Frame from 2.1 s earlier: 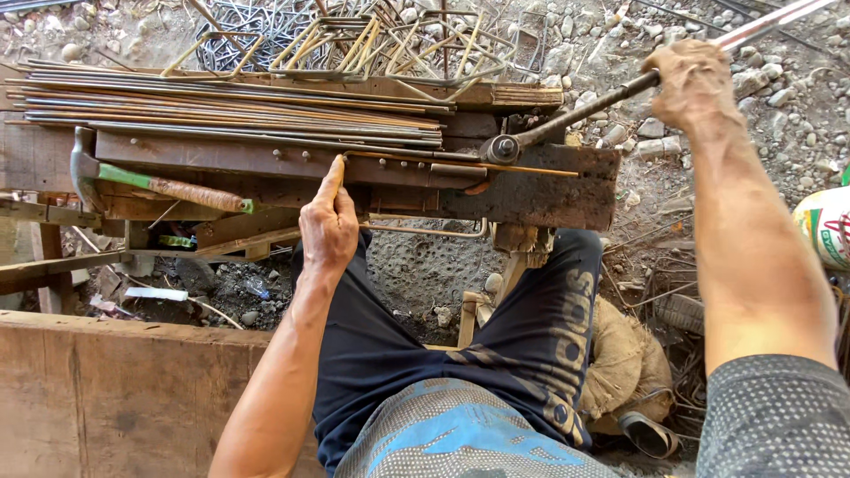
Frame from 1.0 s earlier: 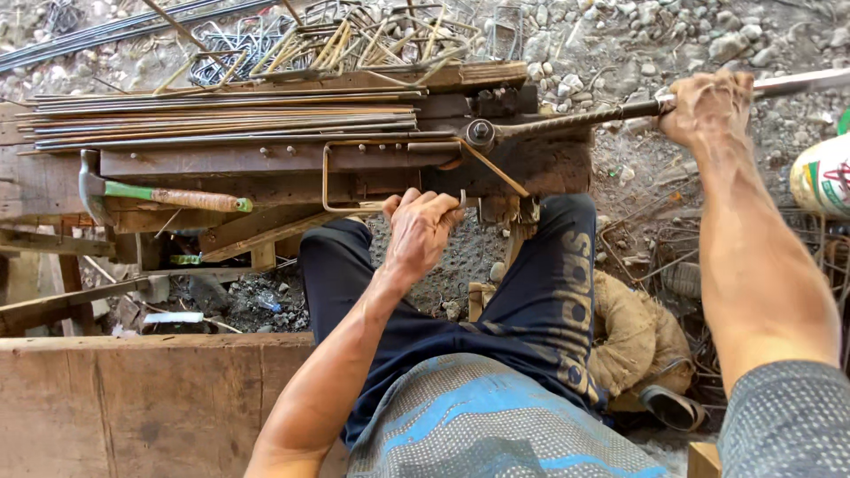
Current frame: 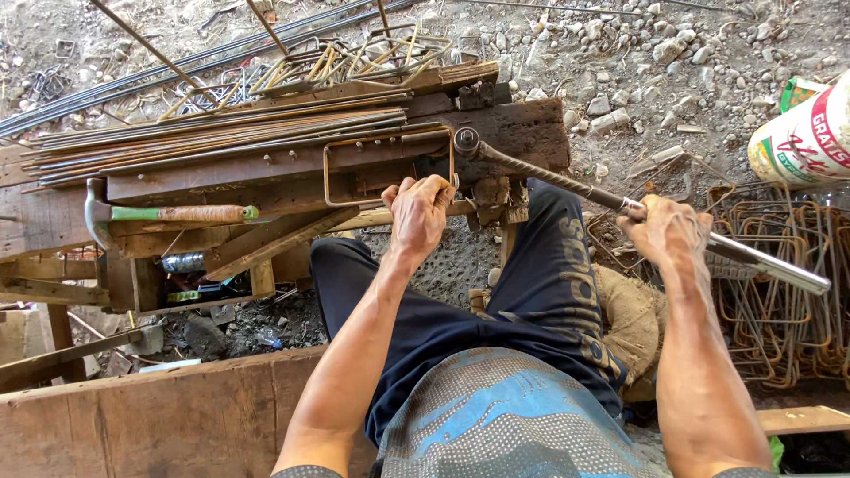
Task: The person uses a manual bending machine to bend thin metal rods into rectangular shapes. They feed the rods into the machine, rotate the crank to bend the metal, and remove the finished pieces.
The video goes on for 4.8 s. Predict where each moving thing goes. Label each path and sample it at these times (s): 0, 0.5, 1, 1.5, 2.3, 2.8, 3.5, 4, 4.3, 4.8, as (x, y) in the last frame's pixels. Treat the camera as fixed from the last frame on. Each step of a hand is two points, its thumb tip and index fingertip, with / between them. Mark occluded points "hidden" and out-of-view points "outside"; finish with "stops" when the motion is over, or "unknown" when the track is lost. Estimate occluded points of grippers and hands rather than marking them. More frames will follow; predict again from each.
long metal bender lever: (637, 210) (638, 179) (641, 169) (637, 157) (638, 154) (638, 153) (609, 80) (579, 49) (570, 41) (574, 42)
rectangular bent metal rod: (388, 167) (389, 171) (391, 172) (388, 172) (415, 192) (418, 197) (421, 202) stops
left hand: (453, 190)/(448, 201) (458, 203)/(453, 195) (407, 214)/(402, 167) (342, 202)/(359, 147) (449, 256)/(442, 219) (464, 244)/(448, 211) (467, 253)/(448, 205) (469, 252)/(454, 207) stops
right hand: (619, 216)/(639, 226) (627, 191)/(641, 197) (627, 180)/(641, 181) (624, 169)/(643, 167) (626, 163)/(641, 162) (627, 158)/(641, 161) (599, 98)/(619, 91) (577, 67)/(587, 54) (571, 60)/(575, 42) (569, 60)/(577, 42)

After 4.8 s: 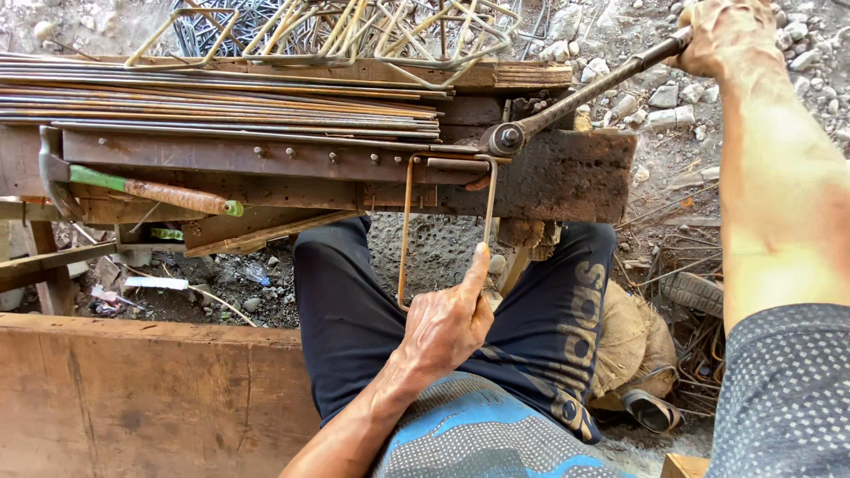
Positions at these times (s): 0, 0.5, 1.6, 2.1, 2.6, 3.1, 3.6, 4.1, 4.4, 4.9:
long metal bender lever: (680, 40) (695, 70) (675, 289) (696, 232) (694, 252) (702, 255) stops
rectangular bent metal rod: (446, 232) (447, 238) (446, 244) (447, 252) (486, 255) (481, 343) (450, 366) (458, 331) (466, 334) (428, 352)
left hand: (480, 301)/(482, 247) (482, 301)/(481, 243) (479, 301)/(476, 243) (498, 279)/(523, 246) (486, 245)/(518, 243) (379, 297)/(402, 276) (361, 315)/(377, 292) (385, 327)/(400, 325) (402, 356)/(422, 351) (371, 308)/(386, 314)
right hand: (665, 62)/(683, 38) (674, 87)/(702, 77) (655, 286)/(680, 311) (681, 232)/(698, 244) (695, 257)/(696, 269) (680, 319)/(612, 293) (517, 359)/(526, 379) (521, 326)/(509, 326) (516, 313)/(513, 323) (455, 337)/(458, 335)

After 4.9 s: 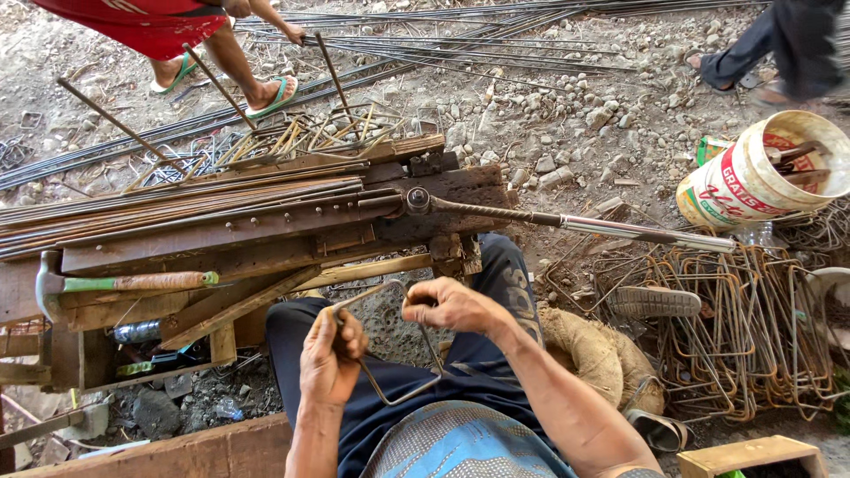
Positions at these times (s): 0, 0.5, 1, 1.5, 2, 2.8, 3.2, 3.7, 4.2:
rectangular bent metal rod: (385, 340) (359, 331) (359, 350) (345, 346) (349, 327) (275, 189) (170, 167) hidden hidden
left hand: (331, 313)/(344, 318) (282, 325)/(294, 328) (264, 335)/(308, 296) (250, 334)/(290, 295) (273, 329)/(295, 311) (315, 346)/(316, 332) (306, 346)/(308, 335) (306, 342)/(308, 331) (317, 341)/(321, 328)
right hand: (402, 316)/(407, 319) (414, 344)/(413, 348) (420, 349)/(414, 354) (403, 349)/(399, 350) (409, 332)/(404, 332) (327, 218)/(322, 217) (197, 183)/(200, 187) (256, 212)/(252, 200) (541, 190)/(555, 222)

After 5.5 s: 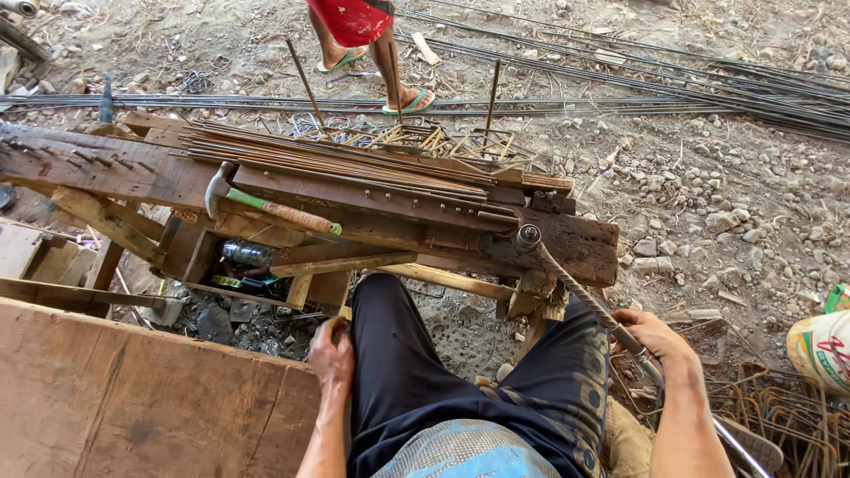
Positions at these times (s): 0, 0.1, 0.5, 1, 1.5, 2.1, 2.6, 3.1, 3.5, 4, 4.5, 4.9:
long metal bender lever: (643, 358) (642, 357) (640, 352) (639, 355) (639, 344) (630, 316) (628, 312) (624, 304) (621, 310) (648, 308) (621, 227) (634, 153)
thin straight metal rod: hidden hidden hidden hidden hidden hidden hidden hidden (359, 159) (367, 171) (407, 196) (408, 208)
left hand: (344, 328)/(343, 317) (341, 360)/(346, 345) (345, 365)/(352, 357) (346, 363)/(357, 351) (355, 196)/(358, 182) (385, 170)/(381, 160) (381, 165)/(379, 158) (382, 166)/(385, 166) (377, 164)/(383, 157) (400, 170)/(410, 173) (473, 227)/(485, 229) (447, 221)/(447, 223)
right hand: (614, 336)/(607, 323) (617, 333)/(602, 323) (617, 334)/(603, 319) (612, 334)/(597, 327) (615, 310)/(632, 312) (621, 296)/(622, 319) (624, 296)/(625, 313) (626, 293)/(625, 311) (623, 293)/(624, 314) (635, 288)/(640, 292) (566, 258)/(569, 245) (571, 260)/(575, 257)

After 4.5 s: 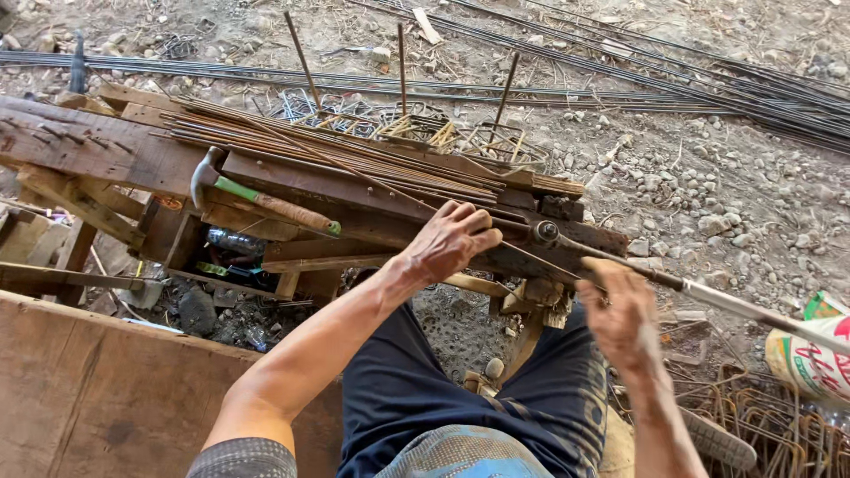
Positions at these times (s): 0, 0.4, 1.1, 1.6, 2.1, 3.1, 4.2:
long metal bender lever: (688, 287) (718, 207) (718, 207) (718, 207) (718, 207) (718, 207) (663, 174)
thin straight metal rod: (414, 199) (414, 210) (395, 187) (355, 179) stops
left hand: (484, 237)/(496, 240) (456, 228)/(455, 230) (408, 193)/(406, 192) (396, 186)/(395, 183) (382, 190)/(383, 187) stops
right hand: (581, 275)/(583, 260) (581, 273)/(585, 270) (566, 240)/(568, 240) (550, 231)/(552, 231) (553, 237)/(555, 231) (588, 220)/(585, 213) (663, 206)/(665, 207)

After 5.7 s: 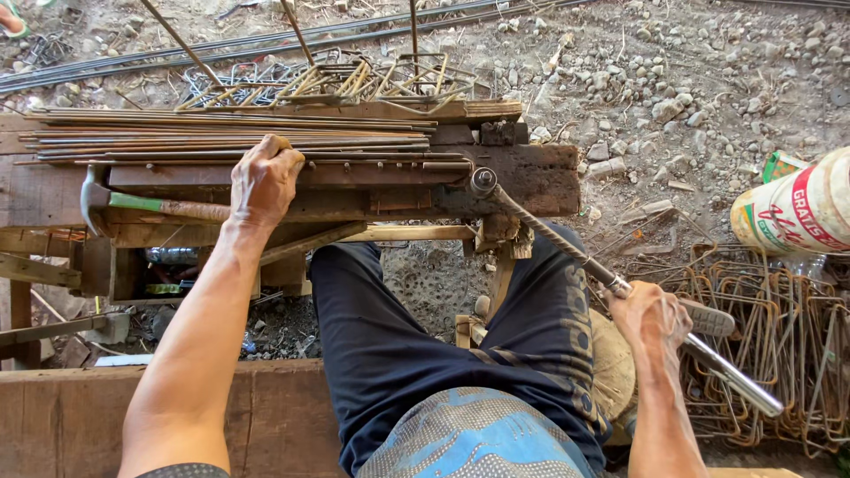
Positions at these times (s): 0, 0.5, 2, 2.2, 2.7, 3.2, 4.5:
long metal bender lever: (619, 285) (645, 183) (599, 80) (599, 80) (599, 80) (599, 80) (586, 70)
thin straight metal rod: (250, 163) (245, 163) (632, 111) (642, 233) (586, 193) (548, 159) (520, 160)
left hand: (303, 160)/(301, 163) (298, 161)/(301, 161) (560, 160)/(561, 148) (465, 236)/(472, 224) (325, 214)/(327, 201) (333, 181)/(345, 162) (348, 185)/(348, 159)
right hand: (618, 296)/(620, 308) (614, 203)/(653, 176) (631, 200)/(624, 181) (645, 239)/(643, 232) (595, 202)/(596, 200) (570, 162)/(570, 166) (569, 116)/(552, 74)

